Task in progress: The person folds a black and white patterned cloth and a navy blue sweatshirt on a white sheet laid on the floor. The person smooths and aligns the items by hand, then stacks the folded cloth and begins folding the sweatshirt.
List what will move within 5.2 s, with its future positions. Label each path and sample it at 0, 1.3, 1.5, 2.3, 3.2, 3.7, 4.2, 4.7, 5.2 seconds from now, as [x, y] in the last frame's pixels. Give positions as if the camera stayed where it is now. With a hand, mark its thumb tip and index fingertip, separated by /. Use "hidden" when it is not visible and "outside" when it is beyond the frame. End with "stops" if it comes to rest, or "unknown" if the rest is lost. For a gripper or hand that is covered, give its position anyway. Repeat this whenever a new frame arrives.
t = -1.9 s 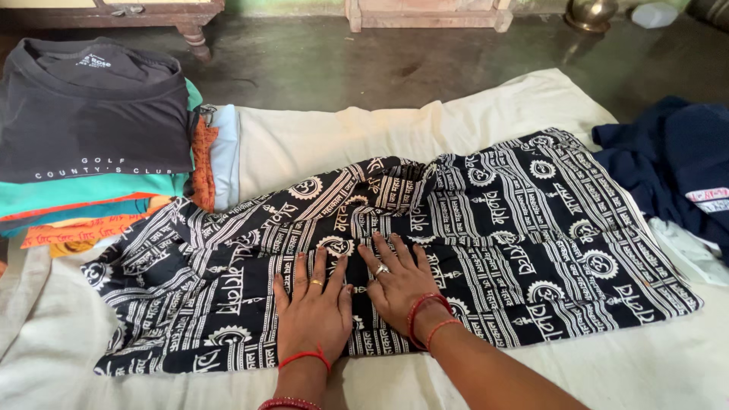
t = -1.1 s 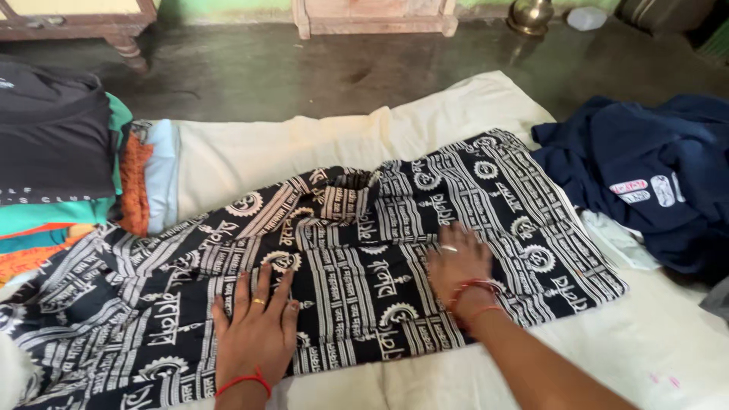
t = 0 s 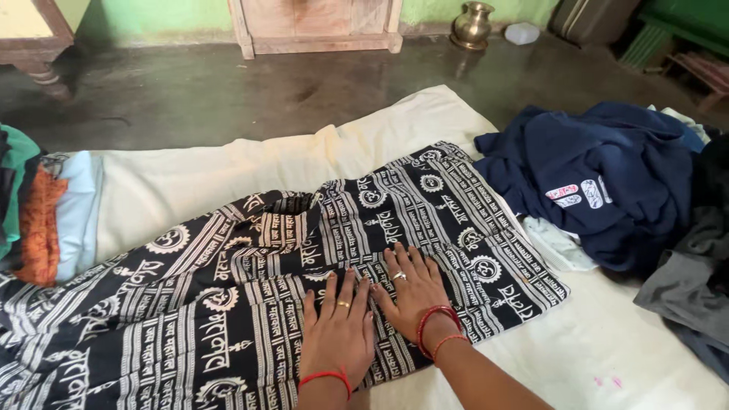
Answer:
black and white patterned cloth: [279, 305] [279, 305] [279, 305] [279, 305] [255, 295] [247, 281] [239, 285] [253, 305] [258, 302]
left hand: [367, 313]/[363, 277] [345, 323]/[342, 288] [250, 335]/[248, 295] [52, 380]/[42, 345] [165, 258]/[153, 262] [93, 186]/[87, 193] [42, 233]/[36, 196] outside/[14, 314] [281, 302]/[278, 255]
right hand: [375, 288]/[389, 250] [365, 306]/[369, 268] [364, 304]/[369, 265] [362, 295]/[365, 257] [310, 254]/[310, 235] [322, 242]/[321, 232] [330, 238]/[325, 231] [336, 296]/[315, 289] [309, 261]/[296, 249]

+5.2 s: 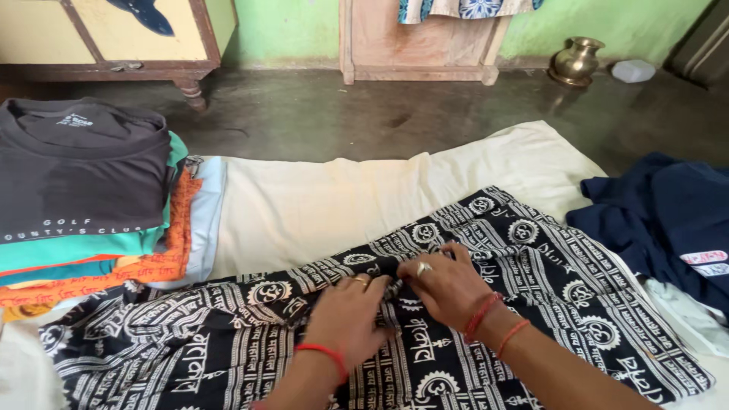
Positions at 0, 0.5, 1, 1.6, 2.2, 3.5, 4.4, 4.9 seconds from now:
black and white patterned cloth: [374, 325] [389, 323] [395, 329] [406, 319] [399, 316] [403, 315] [420, 315] [420, 318]
left hand: [387, 326]/[387, 279] [387, 320]/[392, 291] [384, 340]/[403, 322] [518, 339]/[506, 300] [511, 339]/[514, 313] [500, 341]/[512, 321] [547, 302]/[539, 273] [541, 316]/[533, 278]
right hand: [414, 289]/[402, 275] [476, 285]/[462, 273] [520, 295]/[501, 283] [510, 265]/[534, 255] [605, 262]/[611, 270] [529, 281]/[535, 253] [569, 286]/[575, 260] [547, 279]/[555, 264]

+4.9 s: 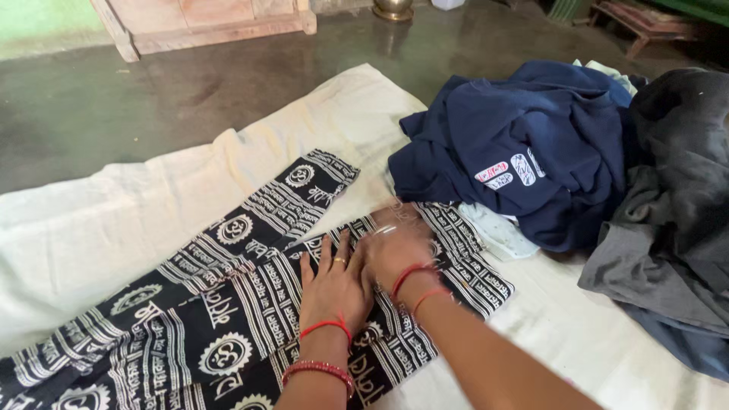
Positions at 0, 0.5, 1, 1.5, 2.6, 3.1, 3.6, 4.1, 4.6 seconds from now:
black and white patterned cloth: [222, 336] [221, 347] [215, 348] [190, 361] [158, 388] [153, 399] [180, 382] [188, 382] [204, 376]
left hand: [369, 278]/[359, 238] [237, 310]/[227, 279] [205, 335]/[195, 308] outside/[68, 378] outside outside outside outside outside
right hand: [377, 233]/[388, 213] [350, 249]/[358, 220] [215, 343]/[215, 304] [156, 345]/[158, 319] outside outside/[79, 387] [182, 257]/[197, 223] [303, 299]/[326, 249] [370, 274]/[386, 237]

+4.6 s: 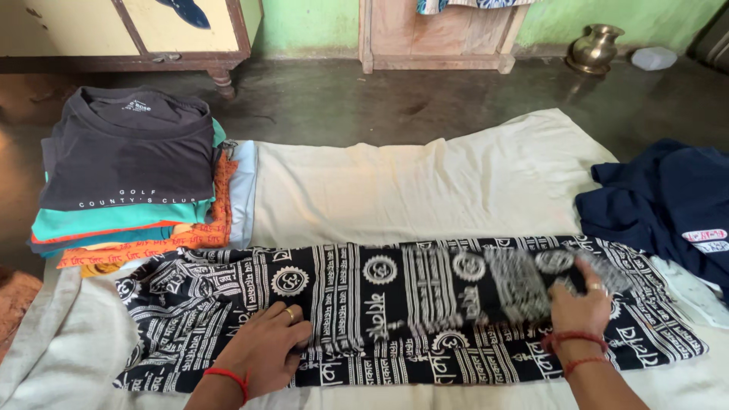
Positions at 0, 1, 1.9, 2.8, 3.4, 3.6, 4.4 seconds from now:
left hand: [294, 354]/[302, 342] [254, 278]/[245, 254] [219, 262]/[217, 257] [262, 275]/[254, 247] [344, 292]/[335, 262] [343, 294]/[335, 262] [438, 297]/[425, 267]
right hand: [557, 286]/[579, 260] [363, 300]/[371, 269] [362, 297]/[370, 266] [363, 298]/[371, 265] [365, 303]/[370, 270] [438, 293]/[430, 265] [457, 298]/[454, 269]

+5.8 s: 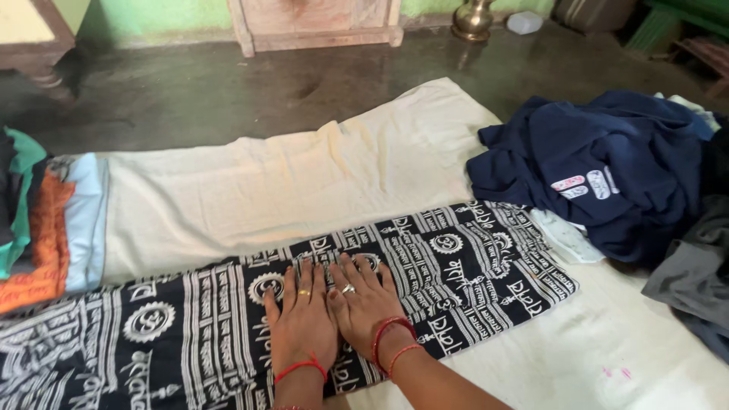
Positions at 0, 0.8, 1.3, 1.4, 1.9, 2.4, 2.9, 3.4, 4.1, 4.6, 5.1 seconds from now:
black and white patterned cloth: [285, 319] [285, 319] [285, 319] [285, 319] [285, 319] [285, 323] [296, 319] [300, 324] [378, 299] [381, 294] [388, 295]
left hand: [326, 296]/[316, 271] [254, 284]/[236, 257] [200, 314]/[189, 284] [194, 318]/[181, 290] [196, 314]/[187, 282] [20, 361]/outside [2, 342]/outside [93, 238]/[153, 228] [197, 321]/[192, 280] [205, 323]/[193, 284] [196, 324]/[184, 283]
right hand: [334, 296]/[334, 268] [334, 298]/[335, 264] [334, 299]/[334, 265] [332, 300]/[332, 266] [223, 317]/[219, 285] [180, 343]/[188, 300] [49, 355]/[85, 320] [212, 269]/[188, 263] [301, 281]/[323, 261] [299, 247]/[312, 242] [249, 280]/[274, 247]

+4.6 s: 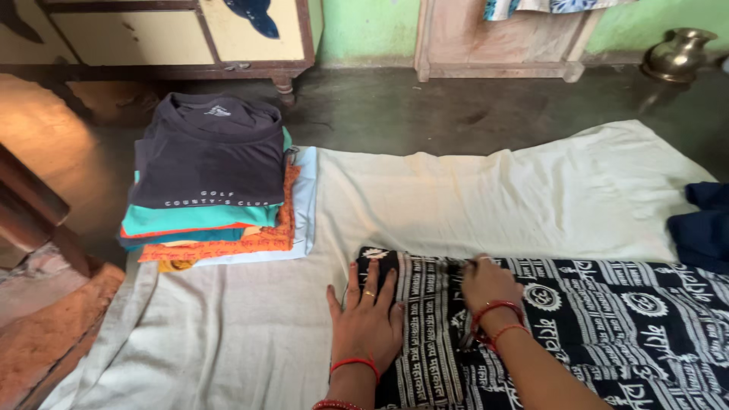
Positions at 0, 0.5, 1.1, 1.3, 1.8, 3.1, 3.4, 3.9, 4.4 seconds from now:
black and white patterned cloth: [535, 333] [541, 336] [541, 336] [541, 336] [541, 336] [541, 336] [541, 336] [503, 325] [463, 334]
left hand: [397, 304]/[390, 268] [396, 303]/[388, 265] [389, 255]/[380, 234] [405, 281]/[407, 268] [415, 286]/[416, 258] [394, 318]/[389, 288] [374, 298]/[342, 289] [345, 276]/[328, 267] [327, 286]/[299, 275]
right hand: [472, 262]/[480, 260] [430, 278]/[450, 255] [438, 282]/[452, 257] [436, 282]/[451, 257] [434, 282]/[443, 259] [454, 341]/[462, 302] [464, 339]/[476, 304] [442, 335]/[450, 293] [410, 324]/[408, 304]

